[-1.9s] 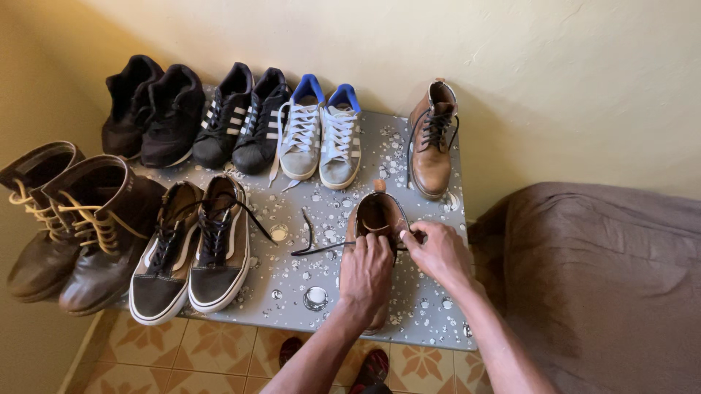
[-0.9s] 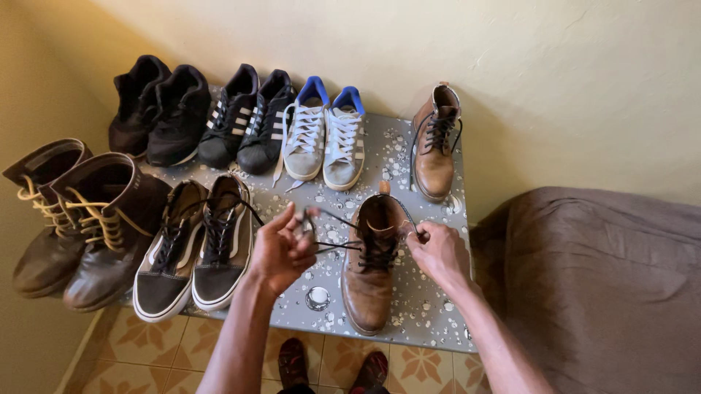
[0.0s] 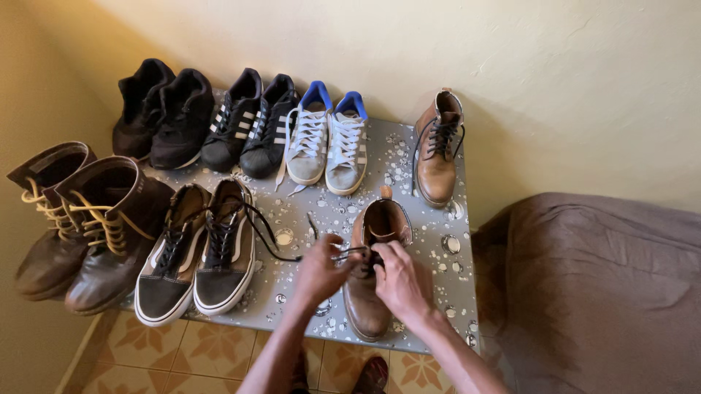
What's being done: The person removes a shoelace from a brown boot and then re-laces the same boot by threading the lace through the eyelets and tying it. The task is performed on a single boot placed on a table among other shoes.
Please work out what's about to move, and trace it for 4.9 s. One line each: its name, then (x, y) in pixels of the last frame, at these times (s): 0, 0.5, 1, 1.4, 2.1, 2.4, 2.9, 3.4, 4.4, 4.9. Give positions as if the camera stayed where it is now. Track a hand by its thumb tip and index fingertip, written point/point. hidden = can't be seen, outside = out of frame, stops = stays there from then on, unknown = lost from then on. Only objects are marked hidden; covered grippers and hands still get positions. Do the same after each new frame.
black boot shoelace: (357, 253) (369, 255) (383, 263) (388, 265) (385, 267) (368, 257) (388, 263) (399, 264) (379, 266) (358, 264)
left hand: (357, 258)/(337, 242) (367, 252)/(358, 250) (364, 255)/(355, 250) (366, 254)/(356, 249) (365, 253)/(356, 253) (365, 251)/(356, 251) (367, 252)/(353, 242) (371, 276)/(359, 259) (362, 283)/(366, 271) (306, 284)/(305, 264)
right hand: (380, 267)/(378, 250) (392, 258)/(380, 248) (400, 272)/(392, 264) (424, 274)/(418, 273) (409, 262)/(402, 258) (381, 254)/(375, 247) (428, 281)/(425, 280) (469, 262)/(462, 262) (407, 243)/(416, 238) (413, 242)/(417, 249)

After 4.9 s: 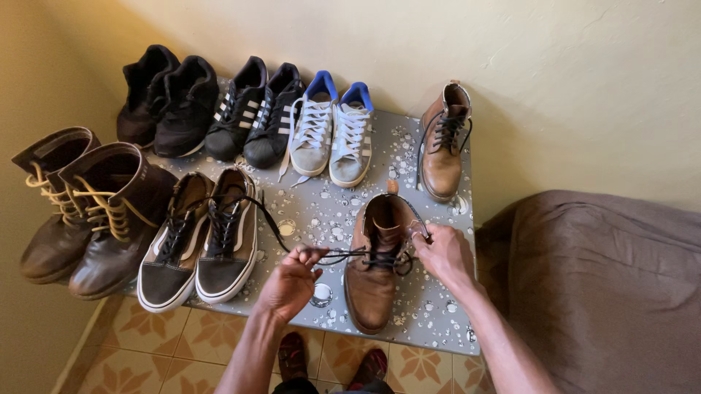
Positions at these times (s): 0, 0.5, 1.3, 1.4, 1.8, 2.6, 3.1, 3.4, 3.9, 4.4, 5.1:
black boot shoelace: (360, 256) (352, 255) (333, 246) (332, 246) (330, 259) (318, 254) (362, 251) (371, 253) (330, 249) (359, 250) (396, 255)
left hand: (307, 275)/(307, 256) (271, 208)/(301, 226) (240, 200)/(255, 237) (255, 209)/(261, 235) (278, 209)/(297, 224) (369, 253)/(358, 254) (366, 252)/(360, 254) stops
right hand: (416, 236)/(420, 243) (415, 236)/(418, 240) (411, 230)/(410, 235) (412, 230)/(411, 235) (400, 238)/(408, 230) (379, 264)/(378, 244) (426, 265)/(411, 268) (438, 268)/(425, 274) (375, 257)/(372, 243) (384, 266)/(382, 264) (490, 257)/(491, 257)

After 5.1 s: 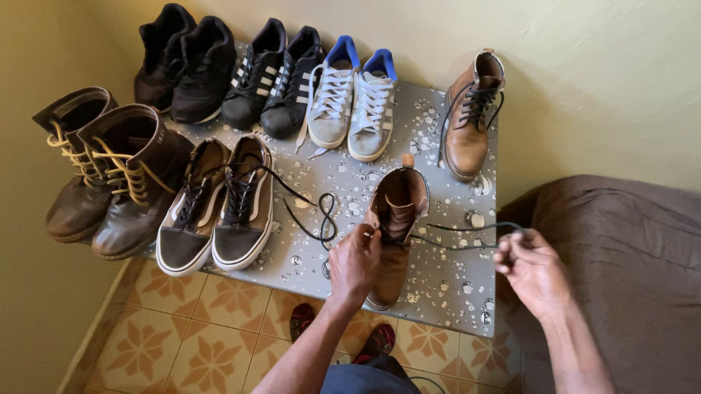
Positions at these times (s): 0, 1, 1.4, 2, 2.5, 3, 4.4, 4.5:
black boot shoelace: (412, 236) (387, 238) (351, 238) (329, 230) (355, 238) (327, 228) (345, 231) (375, 248)
left hand: (377, 236)/(373, 231) (377, 247)/(378, 243) (291, 196)/(313, 208) (247, 170)/(259, 197) (344, 230)/(332, 223) (382, 243)/(366, 249) (360, 238)/(357, 244) (359, 238)/(356, 244)
right hand: (512, 244)/(513, 243) (425, 223)/(440, 233) (428, 224)/(436, 234) (426, 223)/(436, 229) (388, 243)/(385, 225) (392, 237)/(393, 234) (418, 255)/(398, 249) (431, 260)/(413, 256)

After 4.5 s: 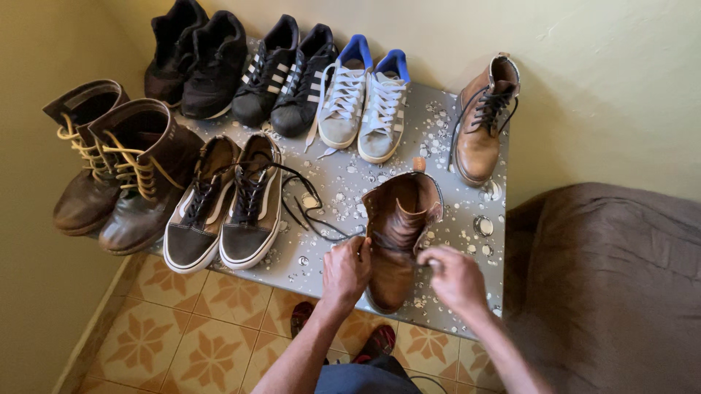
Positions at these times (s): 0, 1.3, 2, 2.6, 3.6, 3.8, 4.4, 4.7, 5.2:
black boot shoelace: (383, 251) (416, 254) (399, 250) (356, 232) (327, 233) (311, 233) (349, 252) (368, 258) (380, 234)
left hand: (368, 240)/(365, 245) (403, 264)/(397, 251) (395, 250)/(389, 244) (299, 175)/(333, 203) (261, 207)/(254, 147) (228, 208)/(230, 150) (358, 210)/(365, 206) (391, 213)/(401, 211) (362, 189)/(377, 196)
right hand: (439, 263)/(421, 259) (441, 262)/(466, 238) (421, 248)/(437, 246) (430, 251)/(435, 246) (428, 248)/(432, 248) (428, 248)/(431, 248) (374, 273)/(379, 232) (374, 268)/(366, 262) (400, 262)/(397, 279)

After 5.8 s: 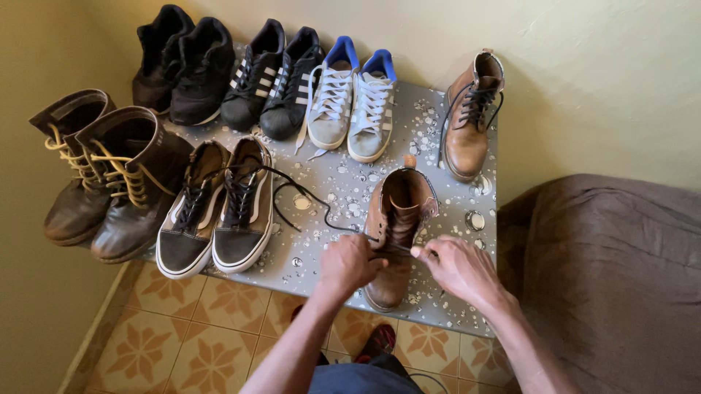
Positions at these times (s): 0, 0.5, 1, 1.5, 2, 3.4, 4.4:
brown leather ankle boot: (395, 239) (400, 239) (394, 239) (392, 238) (389, 239) (381, 214) (380, 214)
black boot shoelace: (387, 251) (416, 240) (566, 211) (437, 228) (429, 244) (432, 252) (435, 256)
left hand: (388, 260)/(366, 259) (376, 232)/(368, 236) (372, 228)/(362, 229) (367, 226)/(360, 238) (366, 228)/(361, 236) (365, 204)/(356, 195) (409, 272)/(410, 265)
right hand: (417, 250)/(430, 257) (444, 232)/(433, 241) (660, 154)/(627, 183) (428, 226)/(428, 220) (396, 255)/(385, 243) (431, 245)/(421, 244) (445, 239)/(439, 229)

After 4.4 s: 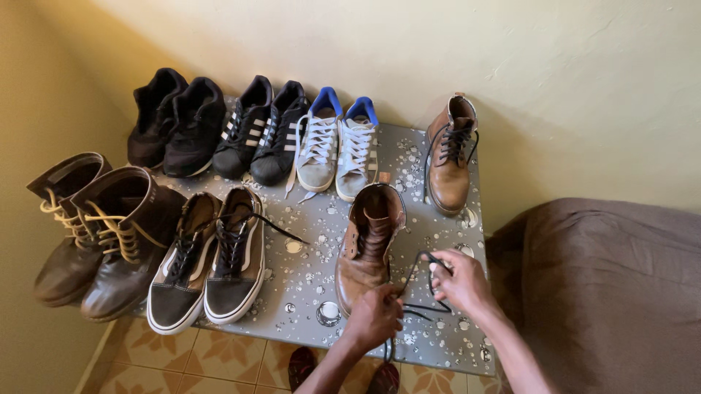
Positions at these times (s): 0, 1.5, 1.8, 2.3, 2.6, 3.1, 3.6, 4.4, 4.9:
black boot shoelace: (423, 285) (423, 293) (426, 293) (433, 307) (434, 306) (430, 298) (431, 299) (432, 297) (410, 299)
left hand: (398, 303)/(400, 295) (359, 286)/(354, 290) (367, 283)/(366, 279) (374, 271)/(378, 275) (383, 314)/(386, 313) (374, 266)/(374, 254) (380, 260)/(382, 253) (382, 267)/(376, 264) (307, 202)/(318, 185)
right hand: (431, 267)/(425, 257) (430, 287)/(421, 295) (430, 290)/(427, 264) (414, 275)/(405, 276) (421, 275)/(410, 265) (403, 258)/(403, 254) (402, 261)/(400, 260) (392, 254)/(398, 252) (396, 255)/(400, 255)

